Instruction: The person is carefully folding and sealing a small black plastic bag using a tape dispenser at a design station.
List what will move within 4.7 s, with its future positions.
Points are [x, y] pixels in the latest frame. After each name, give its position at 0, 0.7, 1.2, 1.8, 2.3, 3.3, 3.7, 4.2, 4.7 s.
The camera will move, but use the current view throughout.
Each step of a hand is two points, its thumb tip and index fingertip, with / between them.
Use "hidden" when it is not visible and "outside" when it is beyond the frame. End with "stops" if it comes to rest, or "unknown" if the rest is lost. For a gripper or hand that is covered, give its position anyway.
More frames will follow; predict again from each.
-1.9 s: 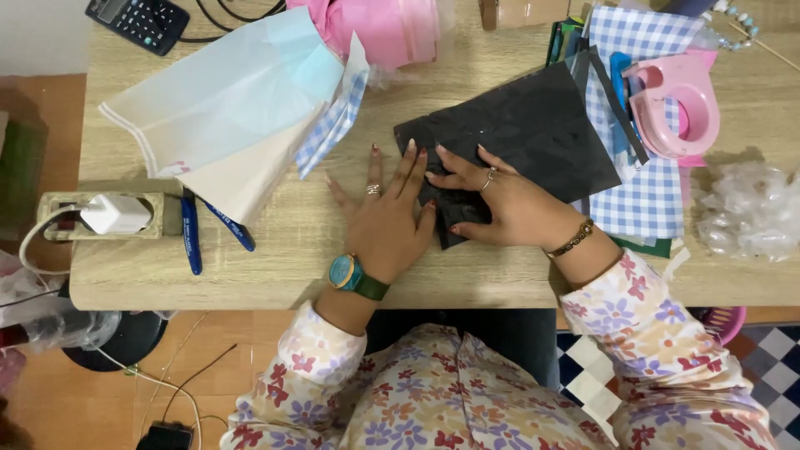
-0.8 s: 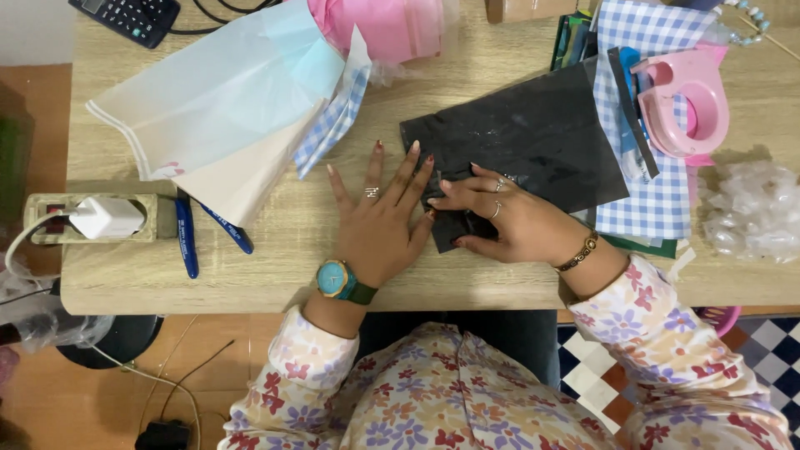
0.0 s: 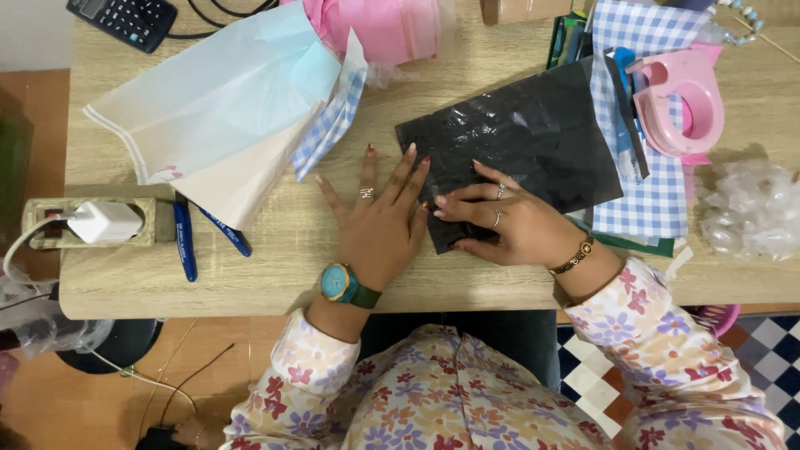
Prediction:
small piece of clear tape: hidden hidden hidden [431, 184] [433, 183] [435, 181] [438, 181] [442, 170] hidden
left hand: [420, 206]/[427, 158] [418, 202]/[428, 159] [425, 207]/[446, 162] [421, 215]/[433, 203] [423, 213]/[429, 207] [437, 227]/[440, 197] [436, 230]/[435, 202] [440, 239]/[433, 214] [438, 229]/[436, 200]
right hand: [452, 245]/[438, 204] [454, 241]/[438, 203] [453, 243]/[438, 200] [452, 243]/[438, 198] [457, 225]/[450, 160] [456, 231]/[438, 193] [456, 232]/[440, 196] [457, 235]/[439, 190] [462, 220]/[462, 134]

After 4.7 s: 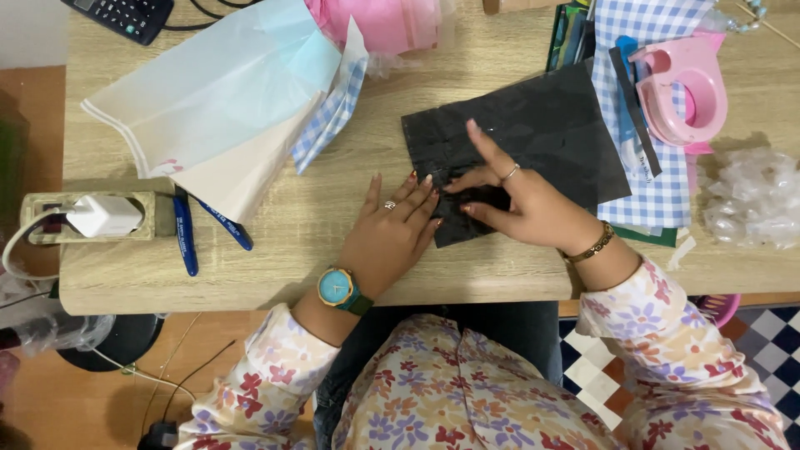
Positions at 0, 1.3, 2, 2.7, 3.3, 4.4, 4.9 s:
small piece of clear tape: hidden hidden [446, 170] [449, 168] hidden [451, 192] [447, 185]
left hand: [440, 222]/[439, 193] [433, 220]/[437, 194] [433, 223]/[435, 197] [435, 215]/[452, 171] [434, 213]/[452, 171] [431, 211]/[452, 170] [427, 209]/[452, 171]
right hand: [465, 212]/[465, 124] [452, 212]/[463, 116] [454, 222]/[441, 179] [454, 224]/[446, 175] [456, 224]/[446, 181] [455, 230]/[446, 200] [453, 227]/[443, 190]

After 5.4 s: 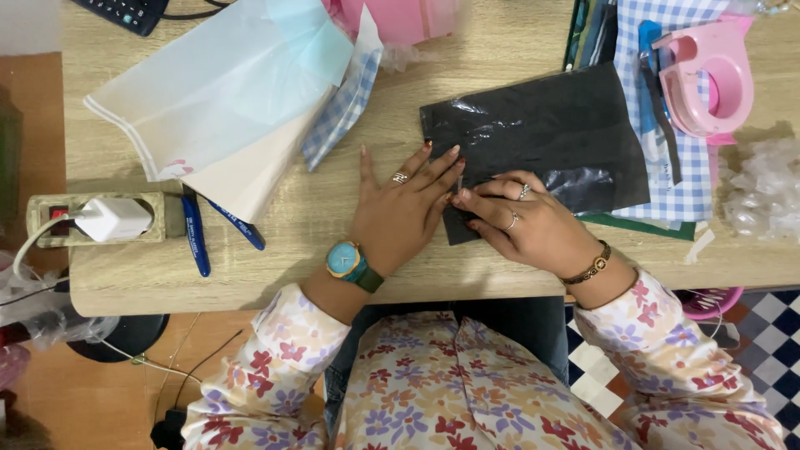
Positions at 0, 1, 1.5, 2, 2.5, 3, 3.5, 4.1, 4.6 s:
small piece of clear tape: [459, 185] [467, 163] hidden hidden hidden [490, 123] [480, 131] [469, 137] [462, 155]
right hand: [469, 221]/[458, 191] [477, 183]/[464, 168] [459, 199]/[451, 171] [468, 196]/[466, 188] [462, 211]/[471, 149] [460, 210]/[491, 134] [455, 211]/[475, 143] [470, 215]/[463, 153] [466, 216]/[456, 167]

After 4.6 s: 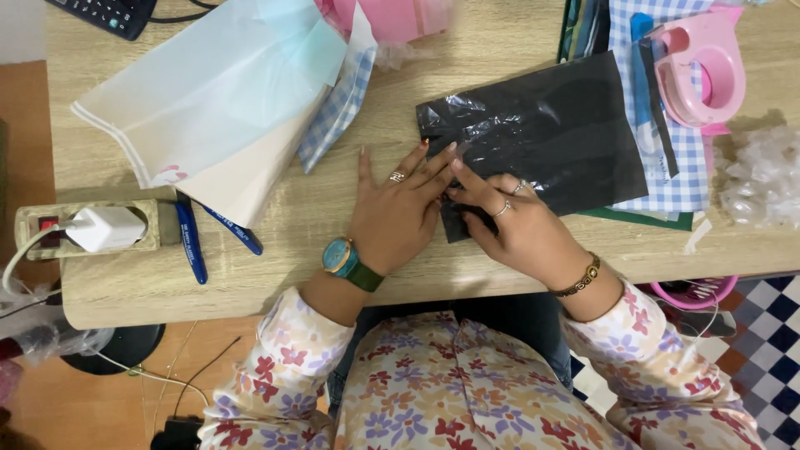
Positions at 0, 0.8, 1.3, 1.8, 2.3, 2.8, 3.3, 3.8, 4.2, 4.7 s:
small piece of clear tape: [459, 153] hidden hidden [469, 182] [485, 129] [473, 169] [473, 166] [462, 120] [481, 124] [485, 124]
left hand: [438, 200]/[463, 162] [440, 197]/[465, 164] [439, 194]/[462, 161] [437, 194]/[463, 159] [439, 193]/[463, 158] [439, 193]/[463, 155] [441, 191]/[464, 156] [440, 192]/[461, 156] [439, 192]/[459, 153] [437, 192]/[455, 146]
right hand: [465, 214]/[453, 165] [471, 217]/[457, 187] [472, 229]/[494, 154] [473, 226]/[461, 187] [480, 217]/[484, 139] [471, 225]/[464, 178] [482, 205]/[473, 175] [468, 197]/[463, 131] [467, 210]/[478, 136] [466, 209]/[480, 134]

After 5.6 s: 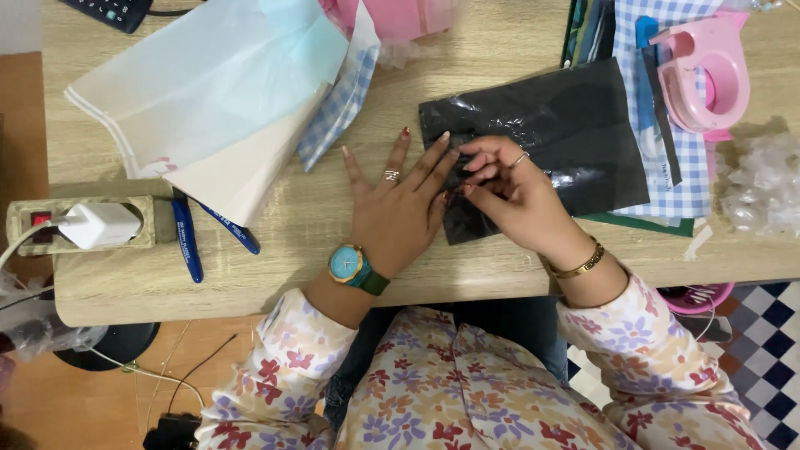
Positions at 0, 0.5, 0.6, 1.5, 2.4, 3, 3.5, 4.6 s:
small piece of clear tape: [460, 141] hidden hidden hidden hidden hidden hidden [475, 116]
right hand: [466, 190]/[465, 148] [465, 185]/[463, 181] [464, 189]/[462, 186] [461, 193]/[461, 183] [461, 193]/[461, 185] [461, 195]/[462, 184] [467, 211]/[473, 143] [471, 198]/[475, 128]

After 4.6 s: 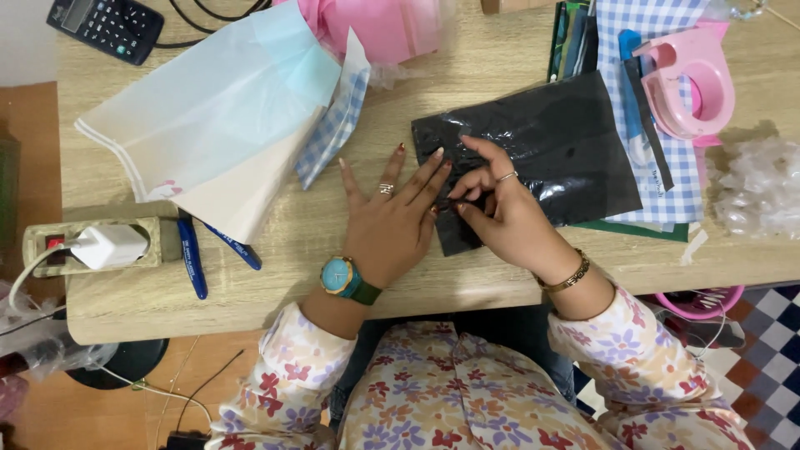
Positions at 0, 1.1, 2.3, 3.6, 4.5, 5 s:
small piece of clear tape: [464, 131] [479, 133] [490, 130] [474, 116] [454, 115] [451, 116]
left hand: [429, 205]/[450, 161] [431, 202]/[450, 161] [445, 224]/[446, 187] [441, 229]/[450, 213] [440, 223]/[436, 206] [442, 229]/[446, 209]
right hand: [463, 210]/[463, 143] [454, 210]/[481, 144] [458, 205]/[490, 142] [464, 210]/[472, 126] [452, 196]/[448, 126] [447, 194]/[451, 129]

